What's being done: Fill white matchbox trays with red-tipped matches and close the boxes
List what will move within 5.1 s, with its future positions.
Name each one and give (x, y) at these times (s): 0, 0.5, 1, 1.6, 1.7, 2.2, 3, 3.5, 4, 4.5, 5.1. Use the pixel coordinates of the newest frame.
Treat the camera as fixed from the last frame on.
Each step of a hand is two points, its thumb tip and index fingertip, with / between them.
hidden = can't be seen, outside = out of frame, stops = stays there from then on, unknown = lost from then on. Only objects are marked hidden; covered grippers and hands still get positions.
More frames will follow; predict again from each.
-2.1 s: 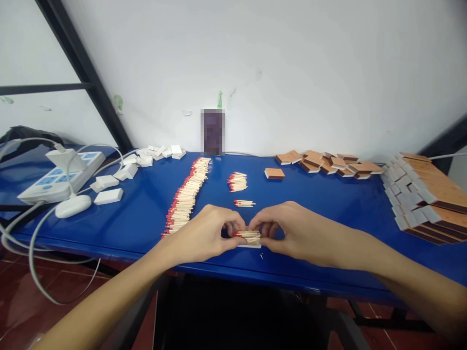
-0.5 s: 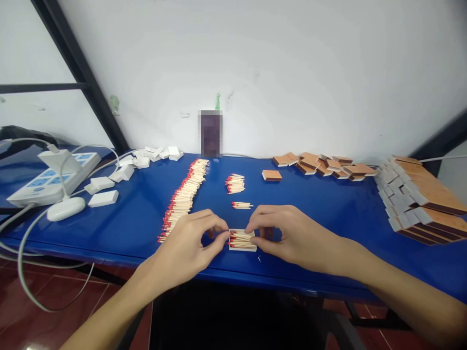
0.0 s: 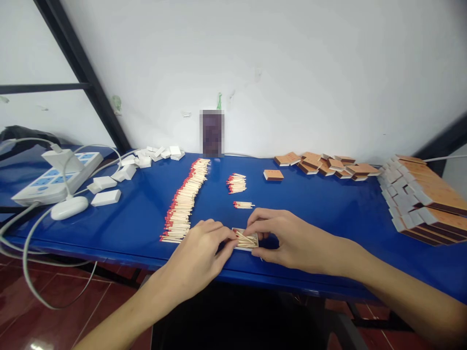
small bunch of red-tipped matches: (244, 205) (244, 205) (244, 205) (244, 205) (244, 205) (244, 205) (244, 208) (248, 213) (250, 211) (249, 212) (244, 218)
left hand: (234, 239)/(239, 244) (242, 247)/(243, 236) (241, 248)/(237, 233) (233, 243)/(240, 224) (232, 243)/(239, 224) (234, 246)/(241, 230) (237, 251)/(245, 243) (238, 252)/(246, 240) (239, 249)/(246, 239) (239, 249)/(245, 240) (233, 243)/(239, 215)
right hand: (253, 252)/(246, 248) (247, 235)/(246, 240) (249, 233)/(249, 240) (246, 239)/(244, 230) (246, 239)/(244, 229) (249, 240)/(250, 231) (248, 208)/(247, 210) (253, 209)/(253, 215) (254, 211)/(258, 217) (251, 214)/(257, 218) (250, 221)/(255, 227)

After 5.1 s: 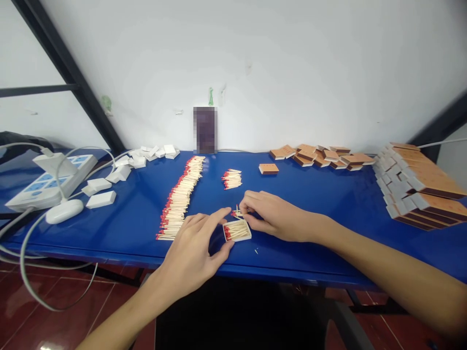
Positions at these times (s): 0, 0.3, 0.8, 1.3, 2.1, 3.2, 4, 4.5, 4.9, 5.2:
single red-tipped match: hidden (213, 205) (213, 205) (213, 205) (213, 205) (213, 205) (218, 209) (216, 211) (219, 208) (230, 221)
left hand: (228, 238)/(233, 211) (230, 239)/(236, 231) (229, 241)/(237, 232) (229, 241)/(239, 239) (227, 241)/(232, 224) (229, 241)/(237, 234) (238, 240)/(228, 216) (232, 234)/(224, 220) (220, 231)/(224, 214) (227, 238)/(235, 228)
right hand: (244, 216)/(250, 222) (241, 227)/(246, 233) (244, 214)/(244, 217) (239, 220)/(230, 220) (238, 227)/(234, 229) (242, 215)/(241, 217) (248, 211)/(251, 216) (246, 212)/(245, 213) (245, 213)/(250, 218) (245, 212)/(251, 217)

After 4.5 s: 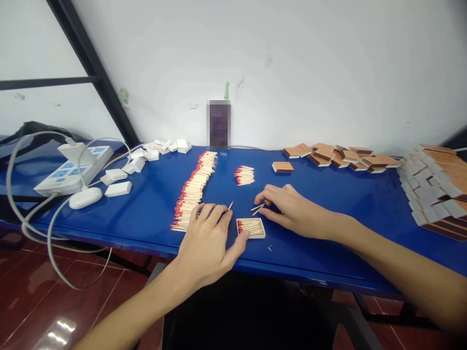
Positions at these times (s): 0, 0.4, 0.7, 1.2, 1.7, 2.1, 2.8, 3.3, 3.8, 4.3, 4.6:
small bunch of red-tipped matches: (258, 209) (256, 211) (256, 211) (256, 210) (252, 217) (250, 221) (246, 224) hidden hidden hidden hidden
single red-tipped match: (231, 205) (235, 202) (247, 215) (249, 222) hidden hidden hidden hidden hidden hidden hidden
left hand: (246, 229)/(237, 215) (236, 225)/(238, 208) (242, 232)/(250, 223) (243, 234)/(249, 228) (243, 235)/(247, 235) (242, 234)/(247, 235) (235, 223)/(242, 225) (241, 232)/(228, 232) (232, 227)/(219, 234) (237, 236)/(223, 242) (243, 240)/(233, 243)
right hand: (260, 208)/(258, 209) (259, 209)/(263, 215) (259, 207)/(264, 214) (259, 207)/(264, 214) (256, 214)/(260, 220) (250, 222)/(256, 228) (249, 226)/(248, 226) (254, 218)/(246, 215) (250, 239)/(242, 228) (253, 237)/(243, 237) (253, 241)/(248, 235)

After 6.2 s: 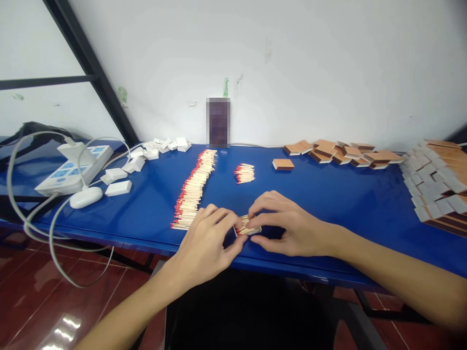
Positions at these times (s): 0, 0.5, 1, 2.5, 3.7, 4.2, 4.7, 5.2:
brown matchbox sleeve: (282, 164) (282, 164) (282, 164) (282, 164) (280, 164) (268, 222) stops
left hand: (244, 234)/(241, 232) (243, 233)/(242, 229) (245, 234)/(246, 225) (244, 234)/(246, 228) (243, 233)/(244, 224) (243, 233)/(243, 224) (242, 238)/(256, 232) (244, 238)/(254, 223)
right hand: (254, 237)/(248, 233) (256, 235)/(252, 235) (256, 230)/(248, 229) (259, 236)/(245, 232) (281, 173)/(273, 161) (271, 239)/(253, 211) (270, 239)/(252, 212) (268, 238)/(250, 212)

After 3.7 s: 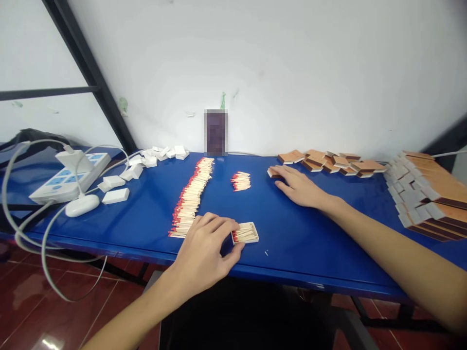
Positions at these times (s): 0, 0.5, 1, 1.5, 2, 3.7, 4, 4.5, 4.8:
brown matchbox sleeve: (275, 173) (264, 229) (262, 229) (261, 229) (249, 234) hidden hidden hidden hidden
left hand: (240, 240)/(242, 232) (240, 240)/(241, 232) (240, 246)/(253, 240) (241, 245)/(251, 230) (240, 247)/(251, 230) (232, 248)/(245, 255) (209, 144)/(206, 140) (212, 147)/(207, 149) (213, 146)/(207, 148)
right hand: (276, 182)/(269, 170) (268, 246)/(250, 218) (267, 246)/(249, 220) (264, 246)/(247, 220) (250, 249)/(244, 234) unknown

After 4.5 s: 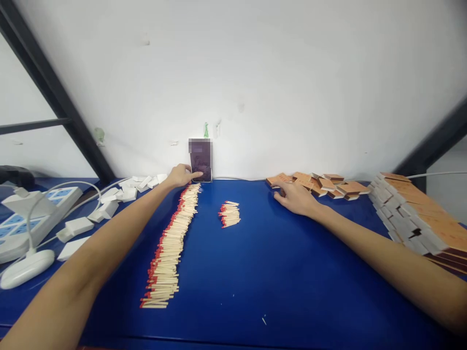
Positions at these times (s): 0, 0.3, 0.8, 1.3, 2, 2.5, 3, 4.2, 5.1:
brown matchbox sleeve: (274, 181) (274, 182) (270, 187) stops
empty white matchbox tray: hidden hidden hidden hidden hidden (259, 311) (258, 325) (248, 309) (249, 310)
a few red-tipped matches: hidden hidden hidden hidden hidden (229, 225) (231, 227) (231, 233) (234, 234)
left hand: (199, 174)/(194, 176) (200, 174)/(194, 175) (176, 182)/(174, 179) (173, 189)/(173, 182) (180, 180)/(187, 180) (267, 329)/(269, 340) (246, 328)/(260, 314) (239, 322)/(252, 304) (241, 325)/(252, 306)
right hand: (276, 193)/(271, 188) (276, 192)/(272, 184) (271, 192)/(270, 186) (250, 198)/(245, 193) (246, 205)/(251, 207) (237, 225)/(236, 228) (236, 227)/(236, 231) (237, 232)/(239, 236) (241, 230)/(233, 230)

